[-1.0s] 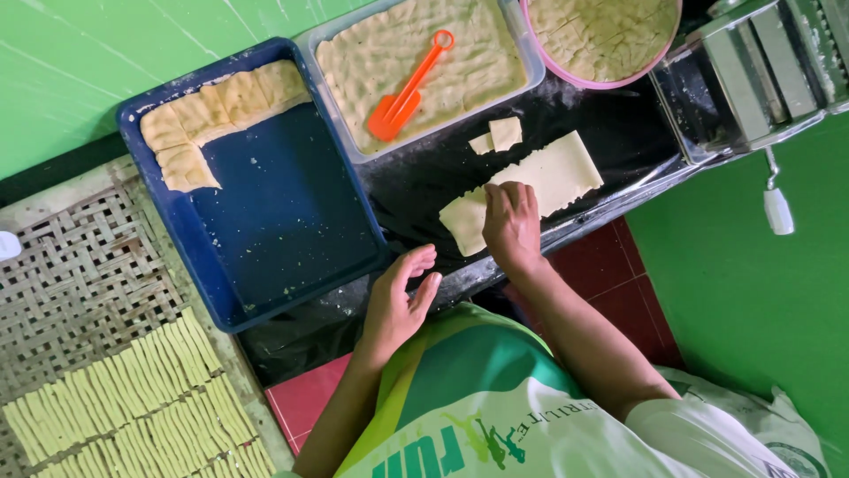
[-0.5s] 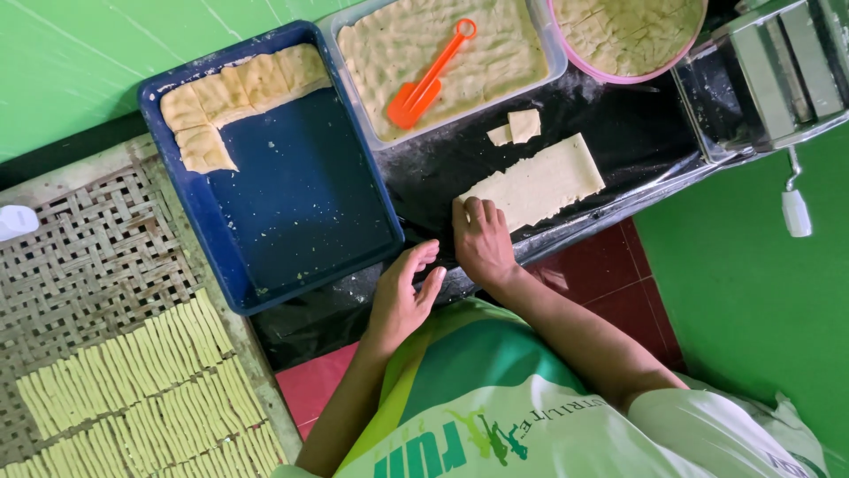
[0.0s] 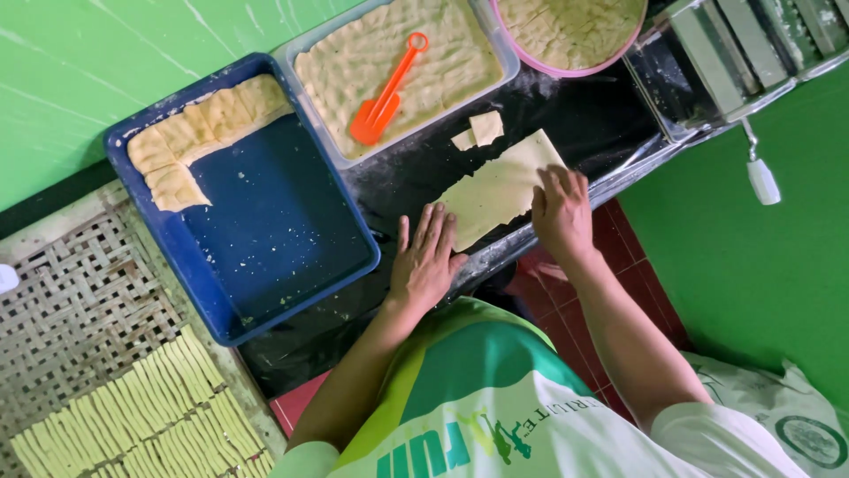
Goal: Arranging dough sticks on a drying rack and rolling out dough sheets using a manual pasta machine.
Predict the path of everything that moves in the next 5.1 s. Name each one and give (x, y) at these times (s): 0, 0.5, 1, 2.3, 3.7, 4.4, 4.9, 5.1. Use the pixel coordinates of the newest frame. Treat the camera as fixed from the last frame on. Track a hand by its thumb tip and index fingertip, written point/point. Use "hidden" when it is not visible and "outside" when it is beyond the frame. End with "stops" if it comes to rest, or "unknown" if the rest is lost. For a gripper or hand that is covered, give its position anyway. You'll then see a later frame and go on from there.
large pale yellow dough sheet: (499, 190) (494, 188) (504, 182) (481, 198) (499, 192) (492, 210) (481, 207) (479, 215)
left hand: (468, 252)/(453, 215) (502, 251)/(495, 208) (511, 178)/(533, 162) (491, 167)/(480, 173) (501, 206)/(492, 161) (493, 180)/(514, 162) (486, 160)/(503, 163) (478, 177)/(484, 186)
right hand: (540, 188)/(538, 173) (525, 167)/(539, 129) (550, 181)/(560, 176) (502, 212)/(501, 203) (513, 177)/(516, 142) (521, 197)/(528, 180) (516, 210)/(525, 195) (504, 223)/(509, 203)

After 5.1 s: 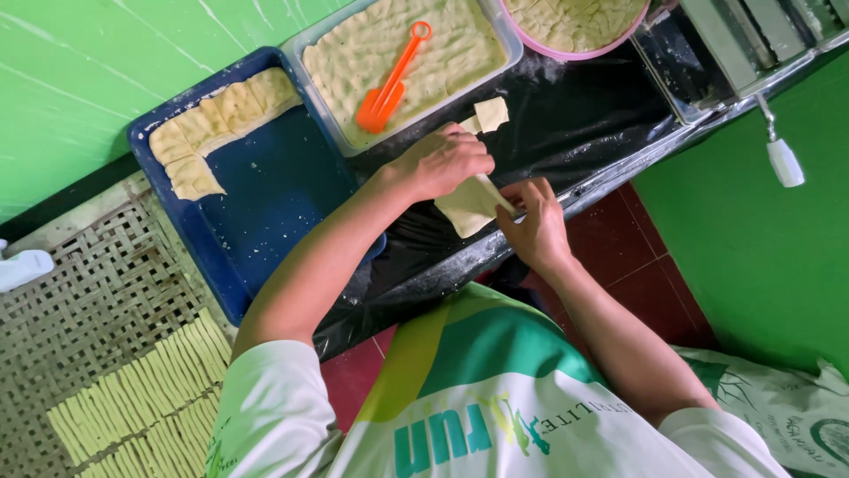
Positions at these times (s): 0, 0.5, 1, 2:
large pale yellow dough sheet: (474, 202) (452, 202) (439, 209) (456, 211)
left hand: (473, 164)/(478, 173) (424, 199)/(426, 198) (448, 243)/(435, 200) (441, 215)/(435, 181)
right hand: (499, 211)/(504, 190) (434, 248)/(438, 232) (442, 195)/(437, 156) (461, 224)/(475, 202)

